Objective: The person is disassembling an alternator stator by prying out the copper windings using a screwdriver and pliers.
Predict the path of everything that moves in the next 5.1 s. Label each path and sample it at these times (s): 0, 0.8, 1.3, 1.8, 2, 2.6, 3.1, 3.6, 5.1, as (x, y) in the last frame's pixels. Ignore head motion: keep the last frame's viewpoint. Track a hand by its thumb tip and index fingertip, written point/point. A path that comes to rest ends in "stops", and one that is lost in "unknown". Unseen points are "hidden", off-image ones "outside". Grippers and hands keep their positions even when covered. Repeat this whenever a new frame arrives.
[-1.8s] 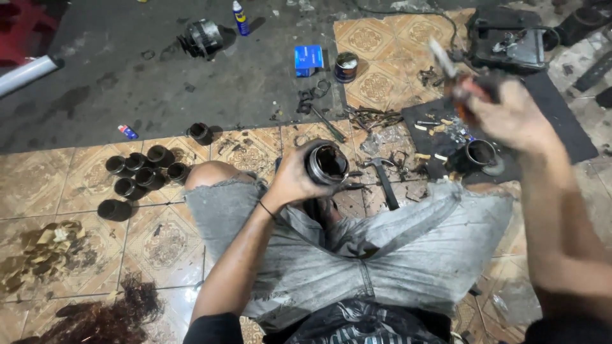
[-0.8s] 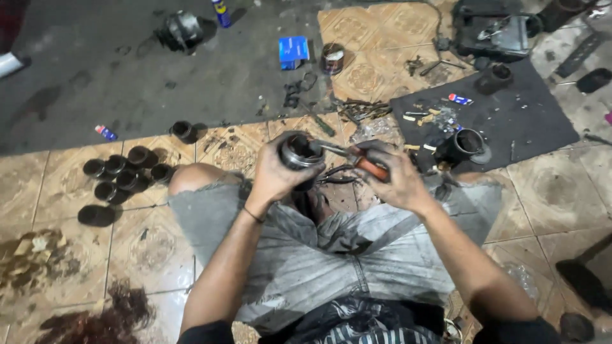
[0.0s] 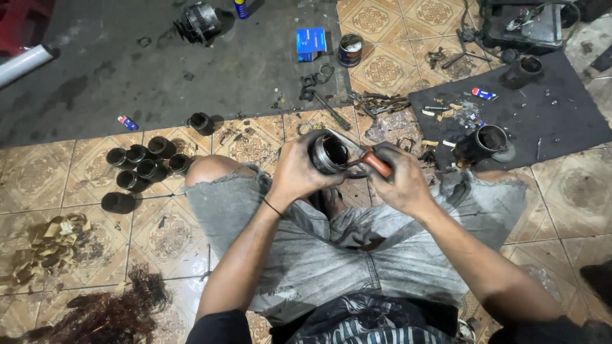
black cylindrical stator housing with copper windings: (329, 155) (327, 150) (321, 153) (301, 146) (304, 158) (309, 175) (269, 134) (264, 130) (283, 135)
orange-handled long-nose pliers: (366, 156) (372, 170) (376, 167) (355, 185) (350, 183) (355, 186) (327, 196) (356, 180) (309, 164)
left hand: (347, 175)/(333, 137) (345, 174)/(332, 129) (340, 178)/(330, 147) (325, 166)/(305, 146) (336, 179)/(314, 156) (338, 202)/(315, 177) (247, 118)/(261, 115) (231, 110)/(253, 115) (257, 111)/(269, 114)
right hand: (367, 166)/(377, 162) (374, 184)/(382, 169) (397, 193)/(387, 171) (358, 202)/(363, 202) (337, 194)/(338, 189) (336, 188)/(333, 179) (324, 212)/(327, 211) (353, 198)/(358, 193) (305, 159)/(307, 177)

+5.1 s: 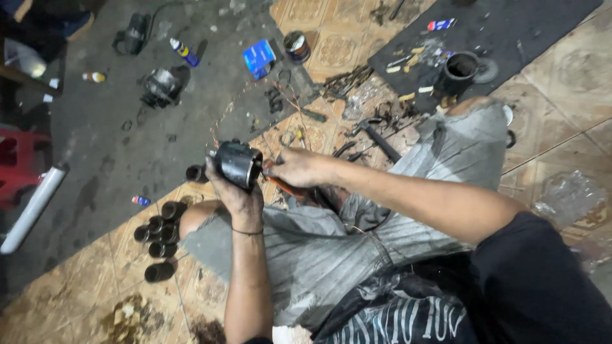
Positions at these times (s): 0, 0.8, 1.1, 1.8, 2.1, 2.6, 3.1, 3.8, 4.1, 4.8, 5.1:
black cylindrical stator housing with copper windings: (238, 164) (240, 165) (251, 166) (221, 167) (219, 168) (210, 170) (209, 174) (217, 166) (217, 165) (226, 161) (226, 162)
orange-handled long-nose pliers: (275, 178) (281, 179) (282, 176) (279, 180) (266, 178) (256, 186) (251, 183) (257, 170) (263, 174) (277, 176) (274, 180)
left hand: (202, 156)/(219, 152) (209, 157)/(223, 160) (222, 156)/(227, 159) (182, 164)/(202, 157) (175, 168)/(202, 154) (169, 170)/(194, 154) (171, 172)/(194, 159) (178, 160)/(197, 152) (176, 159)/(192, 151) (190, 151)/(209, 147) (188, 150)/(210, 147)
right hand: (268, 176)/(280, 190) (274, 183)/(286, 195) (277, 184)/(287, 191) (286, 195)/(295, 198) (271, 180)/(280, 192) (253, 179)/(266, 190) (239, 170)/(251, 185) (255, 164)/(263, 182) (265, 172)/(273, 192) (277, 182)/(290, 199) (279, 187)/(294, 203)

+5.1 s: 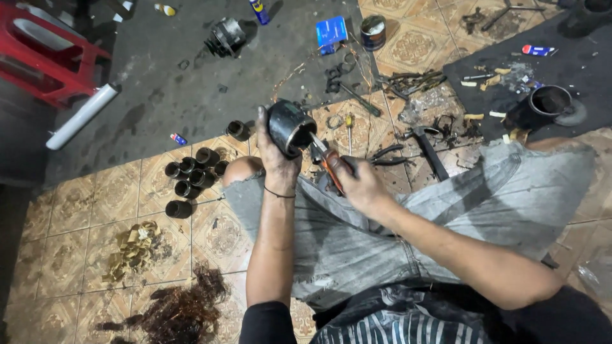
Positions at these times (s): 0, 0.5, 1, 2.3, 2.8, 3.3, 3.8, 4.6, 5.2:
black cylindrical stator housing with copper windings: (290, 128) (287, 132) (286, 130) (300, 136) (322, 142) (325, 144) (313, 138) (301, 141) (319, 142)
orange-handled long-nose pliers: (329, 161) (326, 162) (335, 162) (385, 160) (387, 157) (416, 78) (413, 147) (354, 133) (353, 116)
left hand: (259, 105)/(278, 109) (258, 114)/(275, 114) (261, 115)/(274, 114) (328, 149)/(279, 109) (341, 161)/(311, 111) (337, 170)/(325, 124) (331, 160)/(314, 117) (328, 155)/(302, 119) (336, 169)/(318, 124)
right hand: (332, 169)/(341, 189) (326, 166)/(329, 183) (344, 165)/(341, 177) (391, 178)/(397, 180) (385, 164)/(393, 174) (435, 92)/(428, 98) (425, 160)/(416, 154) (360, 142)/(370, 135) (355, 134)/(373, 127)

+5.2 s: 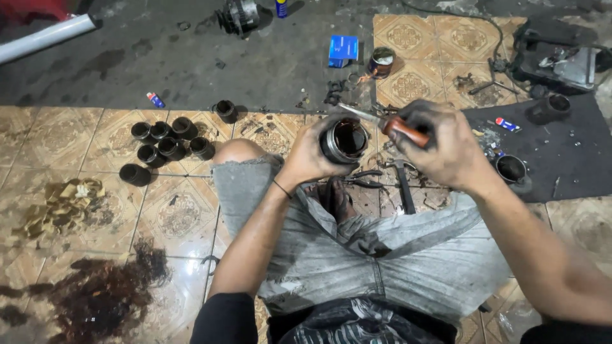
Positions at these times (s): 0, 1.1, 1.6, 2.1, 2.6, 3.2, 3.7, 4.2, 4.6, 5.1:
black cylindrical stator housing with copper windings: (344, 140) (345, 161) (352, 143) (365, 154) (352, 143) (360, 150) (353, 147) (346, 140) (353, 143) (356, 154)
orange-handled long-nose pliers: (390, 124) (386, 149) (384, 161) (414, 187) (411, 190) (393, 176) (430, 183) (391, 167) (379, 160) (440, 171)
left hand: (353, 170)/(349, 123) (359, 182)/(357, 137) (358, 170)/(352, 128) (363, 169)/(376, 140) (365, 170)/(356, 125) (377, 174)/(367, 129) (366, 169)/(360, 128) (362, 159)/(353, 122) (368, 164)/(356, 123) (354, 176)/(358, 128)
right hand: (389, 142)/(403, 140) (385, 160)/(393, 156) (384, 173)/(388, 179) (414, 194)/(416, 211) (408, 203)/(418, 209) (393, 188)/(402, 194) (431, 196)/(439, 200) (394, 182)/(404, 186) (379, 169)/(390, 180) (450, 184)/(442, 186)

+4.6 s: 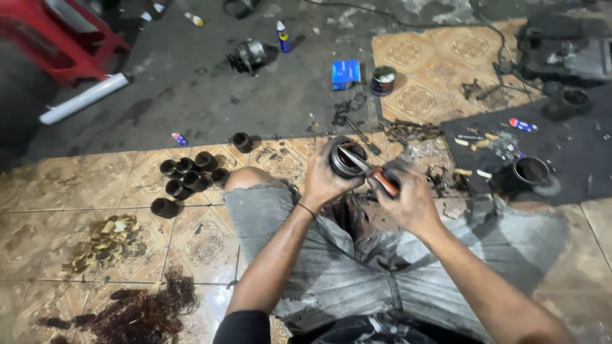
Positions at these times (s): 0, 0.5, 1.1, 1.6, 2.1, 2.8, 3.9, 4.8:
black cylindrical stator housing with copper windings: (347, 160) (352, 169) (347, 163) (349, 163) (350, 165) (354, 166) (367, 177) (357, 174)
orange-handled long-nose pliers: (373, 173) (435, 176) (384, 182) (401, 172) (390, 184) (388, 176) (400, 197) (423, 214)
left hand: (364, 178)/(348, 141) (354, 190)/(351, 145) (361, 184)/(349, 145) (361, 182)/(347, 146) (362, 187)/(351, 149) (364, 187)/(353, 150) (377, 203)/(369, 163) (369, 197)/(363, 161)
right hand: (373, 182)/(386, 191) (447, 188)/(439, 190) (387, 195)/(394, 202) (404, 181)/(403, 192) (396, 198)/(400, 201) (390, 185)/(395, 192) (402, 205)/(405, 212) (430, 218)/(433, 228)

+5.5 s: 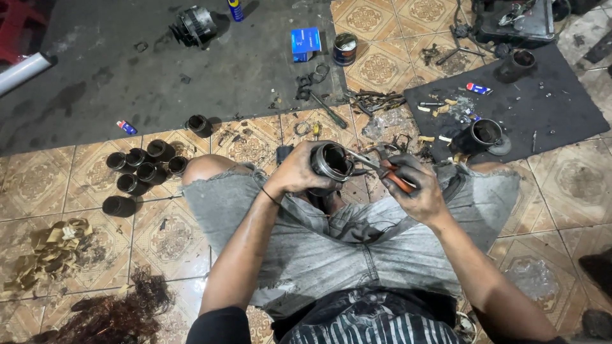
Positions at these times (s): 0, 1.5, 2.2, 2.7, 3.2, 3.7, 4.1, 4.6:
black cylindrical stator housing with copper windings: (331, 164) (303, 152) (308, 156) (302, 132) (281, 128) (275, 126) (263, 119) (305, 138)
orange-handled long-nose pliers: (385, 172) (358, 178) (360, 175) (321, 166) (303, 165) (308, 164) (300, 192) (382, 174)
left hand: (340, 186)/(342, 158) (332, 166)/(306, 120) (334, 175)/(313, 124) (306, 121)/(297, 110) (262, 111)/(272, 111) (249, 103)/(260, 106) (239, 100)/(251, 104) (319, 135)/(291, 126)
right hand: (381, 178)/(390, 181) (370, 188)/(373, 187) (354, 173)/(350, 174) (320, 159)/(322, 163) (299, 168)/(302, 177) (300, 185)/(303, 198) (297, 205)/(300, 207) (381, 186)/(389, 194)

